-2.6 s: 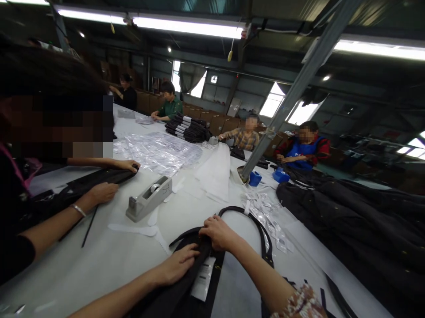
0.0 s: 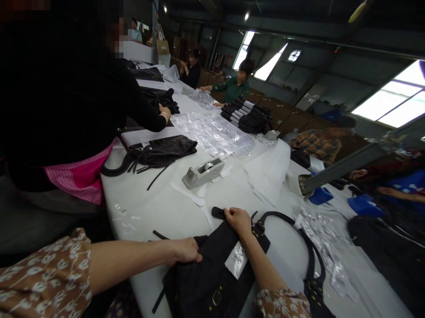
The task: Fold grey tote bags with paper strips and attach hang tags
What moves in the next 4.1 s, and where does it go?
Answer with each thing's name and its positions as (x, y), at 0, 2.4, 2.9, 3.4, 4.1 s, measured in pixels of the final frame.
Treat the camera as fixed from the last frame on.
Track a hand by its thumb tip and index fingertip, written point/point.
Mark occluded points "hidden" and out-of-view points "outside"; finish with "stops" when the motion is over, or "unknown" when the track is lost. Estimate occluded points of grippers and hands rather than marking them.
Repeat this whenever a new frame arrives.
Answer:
dark grey tote bag with paper band: (259, 287) outside outside outside outside
left hand: (198, 263)/(202, 262) outside outside outside outside

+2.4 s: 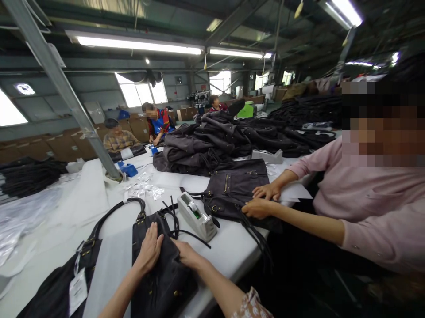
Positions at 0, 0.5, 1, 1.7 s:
dark grey tote bag with paper band: (112, 274) (111, 280) (106, 297) (98, 307)
left hand: (160, 235)/(157, 223) (168, 238)/(163, 226) (170, 237)/(162, 226) (172, 308)/(165, 275)

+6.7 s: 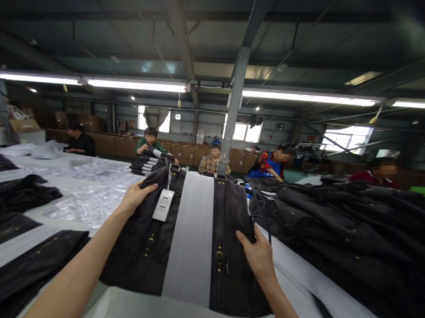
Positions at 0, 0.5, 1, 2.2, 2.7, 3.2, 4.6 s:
dark grey tote bag with paper band: (191, 240) (181, 257) (178, 258) (175, 278) (175, 278) (175, 278) (178, 264)
white hang tag: (163, 205) (161, 237) (162, 237) (153, 252) (153, 252) (153, 252) (157, 242)
right hand: (239, 230)/(242, 223) (213, 248)/(213, 247) (218, 250)/(225, 242) outside unknown

